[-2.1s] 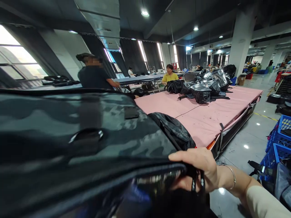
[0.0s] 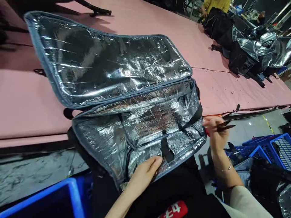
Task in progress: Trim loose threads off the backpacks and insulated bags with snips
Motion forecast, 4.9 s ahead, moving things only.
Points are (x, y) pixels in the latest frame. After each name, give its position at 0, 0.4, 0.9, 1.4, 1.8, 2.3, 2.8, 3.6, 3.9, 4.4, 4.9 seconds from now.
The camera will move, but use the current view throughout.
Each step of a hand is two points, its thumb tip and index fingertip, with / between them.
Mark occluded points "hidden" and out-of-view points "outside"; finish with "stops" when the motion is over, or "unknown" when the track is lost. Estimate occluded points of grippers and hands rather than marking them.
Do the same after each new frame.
red-handled thread snips: (221, 127) (177, 140) (173, 142) (173, 139) (174, 140) (173, 140) (173, 143) (171, 145) (171, 143) (172, 141) (168, 146)
left hand: (163, 160)/(162, 164) (166, 154)/(160, 162) (166, 154)/(161, 160) (165, 154)/(160, 160) (165, 154)/(161, 158) (166, 157)/(163, 157) (166, 154)/(161, 160) (163, 152)/(160, 160) (164, 152)/(161, 160) (164, 152)/(161, 160) (165, 153)/(164, 157)
right hand: (208, 121)/(203, 120) (175, 137)/(172, 135) (173, 145)/(170, 143) (175, 141)/(172, 140) (175, 144)/(171, 142) (174, 145)/(171, 142) (171, 146)/(171, 143) (173, 147)/(170, 143) (173, 145)/(169, 144) (173, 143)/(170, 142) (166, 147)/(166, 148)

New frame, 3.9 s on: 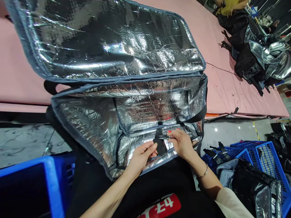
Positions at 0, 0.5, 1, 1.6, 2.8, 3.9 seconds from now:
red-handled thread snips: (168, 136) (169, 135) (165, 139) (171, 152) (172, 134) (179, 133)
left hand: (160, 144)/(156, 153) (160, 144)/(156, 152) (161, 146)/(159, 150) (150, 140)/(148, 146) (154, 139)/(150, 139) (162, 149)/(157, 139)
right hand: (169, 139)/(166, 137) (170, 137)/(167, 136) (163, 140)/(162, 141) (164, 154)/(161, 146) (168, 135)/(167, 132) (183, 135)/(180, 119)

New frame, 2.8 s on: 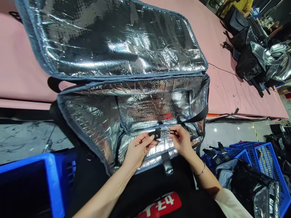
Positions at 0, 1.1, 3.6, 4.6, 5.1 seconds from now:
black camouflage insulated bag with silver lining: (134, 94) (129, 97) (134, 86) (137, 87) (135, 85)
red-handled thread snips: (173, 133) (180, 132) (211, 122) (177, 68) (178, 69)
left hand: (156, 138)/(152, 138) (163, 147)/(158, 138) unknown
right hand: (169, 134)/(168, 131) (184, 135)/(181, 118) (204, 122)/(206, 123) (172, 71)/(174, 68) (180, 71)/(177, 70)

